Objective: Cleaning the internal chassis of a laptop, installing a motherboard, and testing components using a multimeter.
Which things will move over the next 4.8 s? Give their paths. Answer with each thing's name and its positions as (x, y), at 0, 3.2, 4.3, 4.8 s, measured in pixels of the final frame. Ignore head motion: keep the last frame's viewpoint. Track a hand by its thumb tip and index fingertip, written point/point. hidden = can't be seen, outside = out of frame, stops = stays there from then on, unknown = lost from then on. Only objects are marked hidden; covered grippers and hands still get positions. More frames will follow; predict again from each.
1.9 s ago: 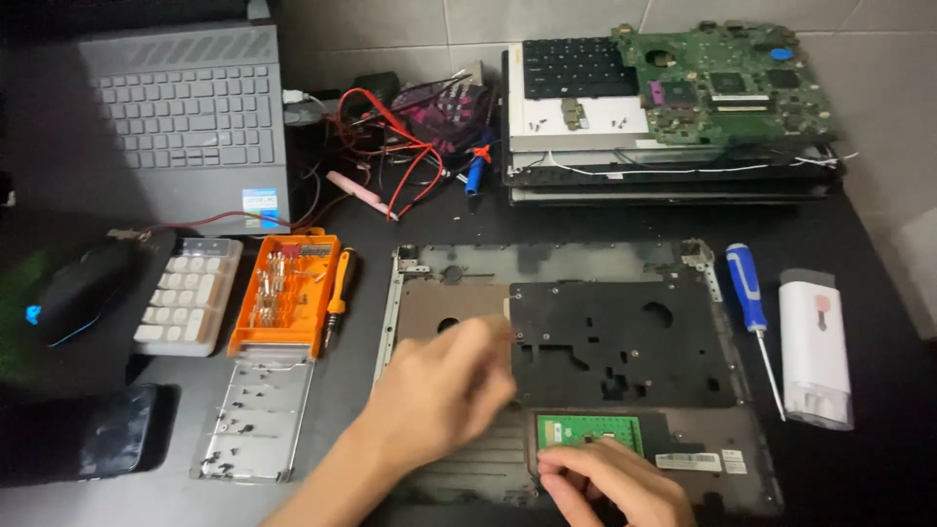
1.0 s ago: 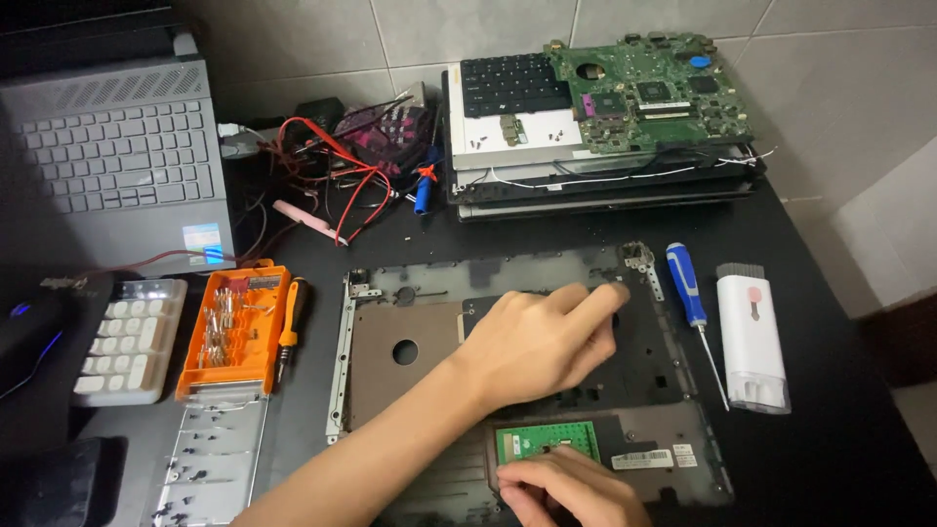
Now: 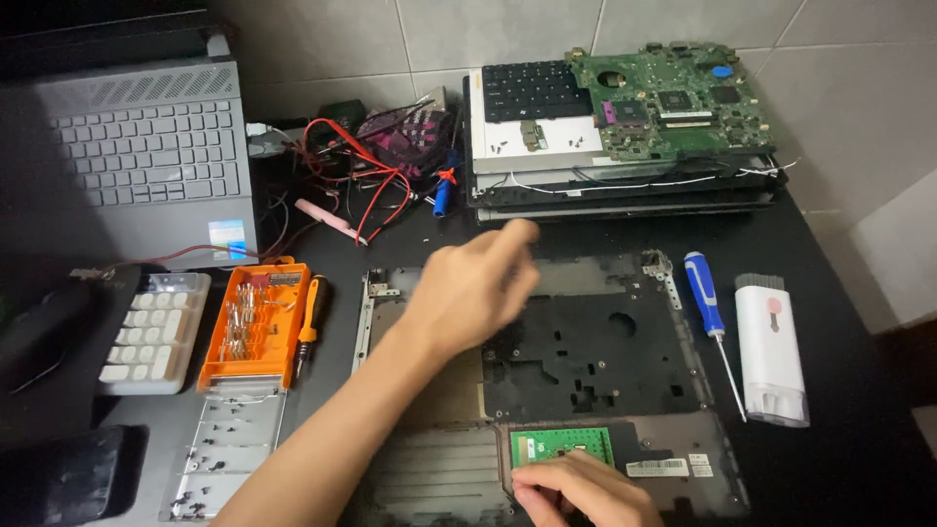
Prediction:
purple patterned cleaning cloth: (408, 141) (408, 141) (388, 133) (426, 217)
left hand: (525, 266)/(525, 240) (371, 271)/(364, 246) (366, 280)/(369, 275) (380, 320)/(370, 304)
right hand: (521, 484)/(508, 485) (552, 525)/(529, 501) (401, 150)/(430, 126) (466, 248)/(428, 201)

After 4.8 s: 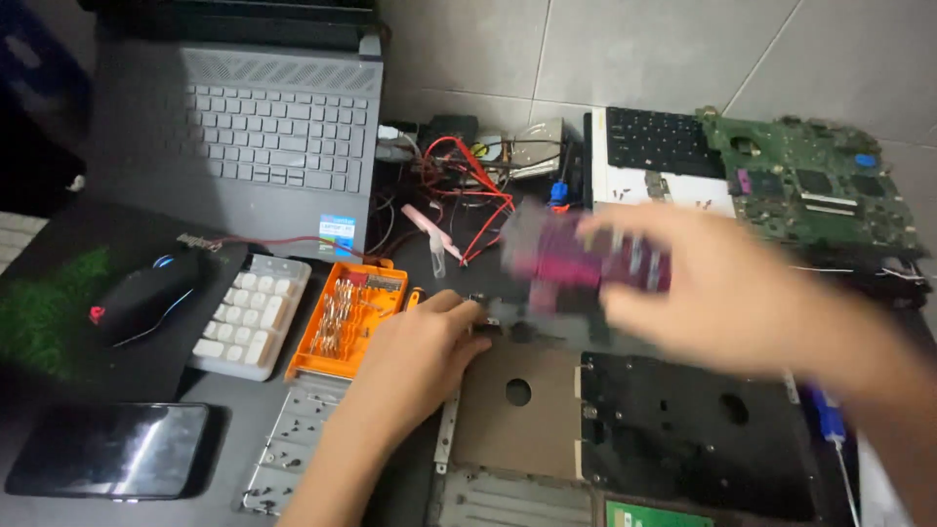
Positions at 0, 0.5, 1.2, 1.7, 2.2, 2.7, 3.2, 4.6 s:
purple patterned cleaning cloth: (583, 259) (503, 378) (497, 383) (516, 381) (530, 386) (531, 482) (524, 378) (477, 418)
left hand: (485, 346)/(476, 327) (450, 348)/(469, 345) (446, 348)/(458, 358) (456, 347)/(460, 364) (459, 348)/(470, 348) (456, 347)/(468, 352) (457, 351)/(469, 349) (461, 350)/(458, 350)
right hand: (621, 301)/(575, 240) (538, 443)/(494, 397) (528, 429)/(503, 398) (540, 414)/(510, 397) (563, 446)/(539, 420) outside/(526, 513) (548, 409)/(510, 403) (500, 437)/(468, 429)

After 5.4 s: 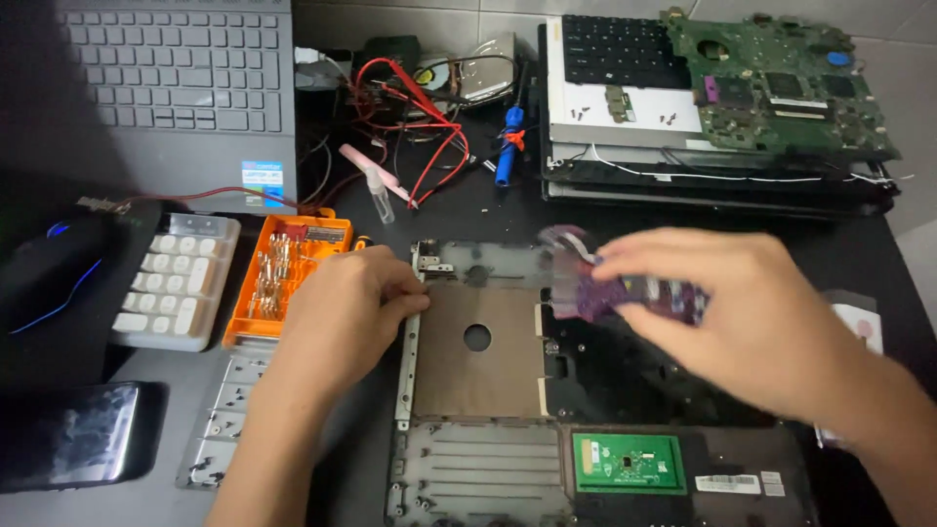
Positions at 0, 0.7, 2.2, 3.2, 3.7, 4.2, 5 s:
purple patterned cleaning cloth: (615, 285) (631, 384) (681, 403) (698, 484) (788, 481) (776, 507) (754, 476)
left hand: (416, 303)/(417, 304) (422, 301)/(423, 299) (422, 304)/(422, 301) (526, 493)/(537, 387) (526, 486)/(535, 386) (523, 483)/(534, 378) (527, 483)/(542, 381)
right hand: (629, 316)/(595, 273) (661, 416)/(610, 384) (716, 454)/(664, 406) outside/(674, 481) outside/(777, 456) outside/(761, 499) outside/(746, 452)

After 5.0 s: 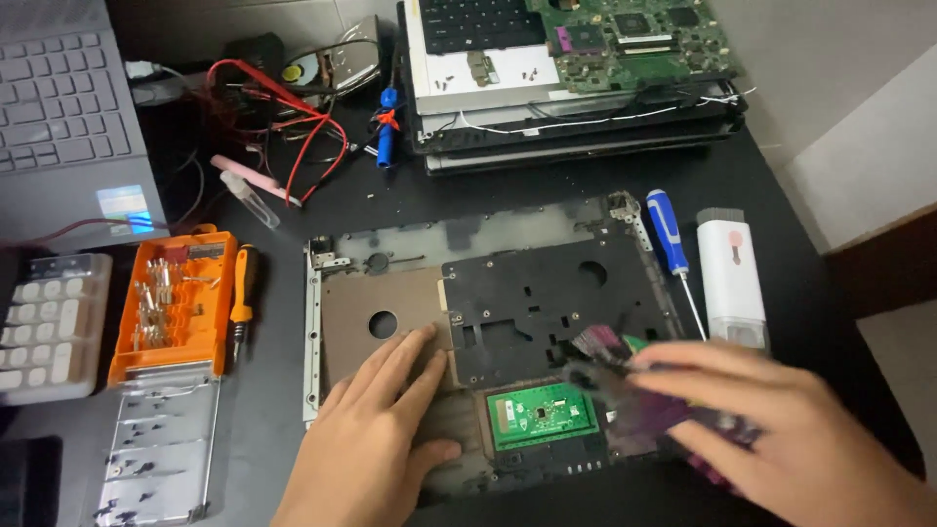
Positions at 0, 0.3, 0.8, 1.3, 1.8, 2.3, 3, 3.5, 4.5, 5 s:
purple patterned cleaning cloth: (644, 395) (618, 400) (552, 409) (335, 446) (390, 451) (299, 259) (493, 194) (555, 201) (295, 39) (325, 62)
left hand: (448, 453)/(443, 352) (446, 454)/(441, 353) outside/(428, 399) (327, 480)/(346, 457) (416, 515)/(418, 446) (282, 285)/(327, 253) (472, 210)/(507, 210) (524, 225)/(566, 214) (302, 39)/(273, 5) (336, 99)/(312, 30)
right hand: (682, 435)/(633, 375) (659, 444)/(598, 396) (596, 446)/(535, 374) (463, 493)/(444, 407) (476, 486)/(465, 446) (463, 500)/(460, 454) (477, 460)/(468, 458) (475, 453)/(473, 454) unknown

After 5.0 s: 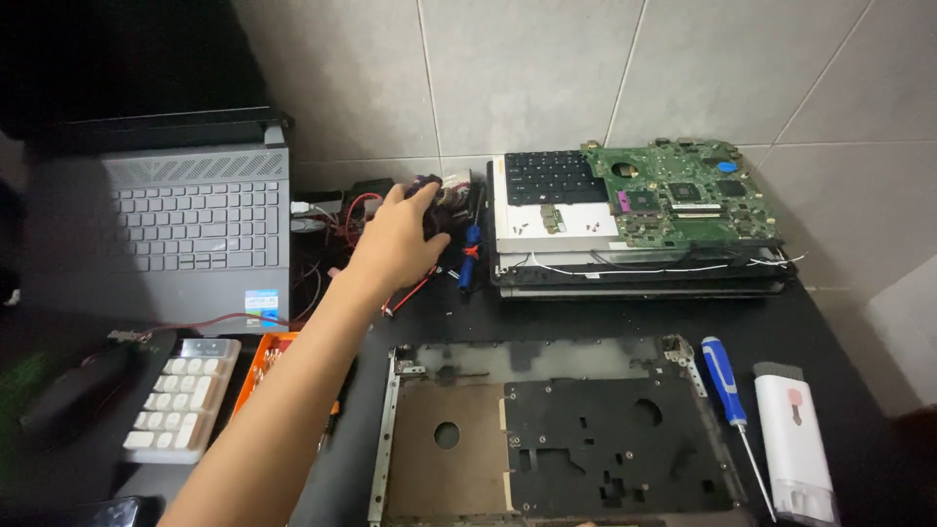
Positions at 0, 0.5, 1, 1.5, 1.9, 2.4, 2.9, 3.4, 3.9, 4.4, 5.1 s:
purple patterned cleaning cloth: (435, 209) (413, 215) stops
green laptop motherboard: (679, 192) (679, 192) (679, 192) (686, 191) (700, 174) (628, 395) (620, 469) (623, 476) (621, 466) stops
left hand: (442, 240)/(431, 190) (480, 354)/(482, 318) (603, 229)/(590, 219) (628, 217)/(606, 216) (626, 212)/(606, 204) (517, 475)/(506, 448) outside outside outside outside outside

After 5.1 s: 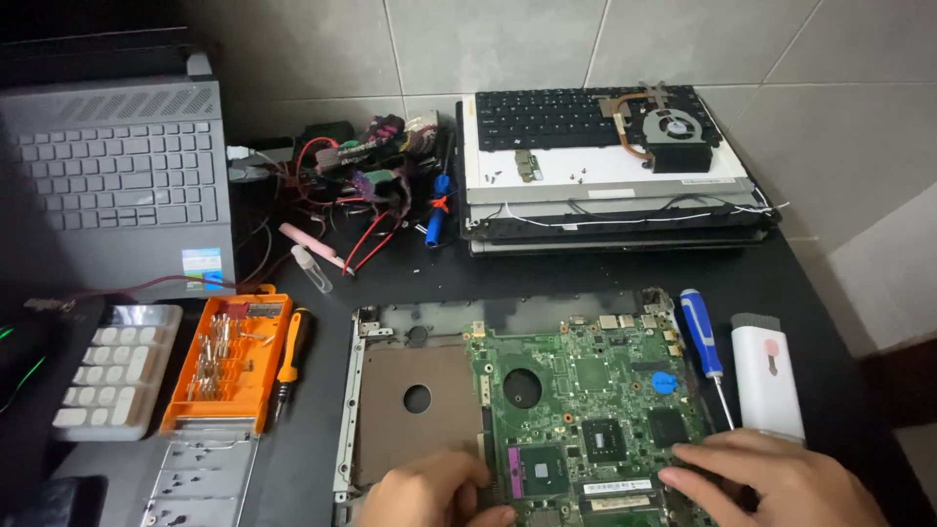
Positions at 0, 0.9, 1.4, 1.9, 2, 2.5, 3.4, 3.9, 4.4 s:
purple patterned cleaning cloth: (372, 161) (372, 161) (372, 161) (372, 161) (372, 161) (372, 161) (372, 168) (623, 30) (627, 126)
green laptop motherboard: (590, 419) (589, 415) (594, 413) (592, 415) (592, 415) (563, 395) stops
left hand: (513, 509)/(482, 497) (507, 494)/(492, 475) (514, 489)/(498, 476) (519, 492)/(502, 480) (520, 494)/(502, 481) (471, 425)/(454, 424) (400, 360)/(402, 362) (409, 367)/(412, 373) (416, 366)/(420, 363)
right hand: (671, 477)/(669, 451) (631, 497)/(619, 475) (637, 489)/(631, 487) (636, 492)/(631, 483) (637, 488)/(630, 479) (561, 319)/(555, 307) (398, 142)/(374, 142) (660, 8)/outside (570, 78)/(554, 32)

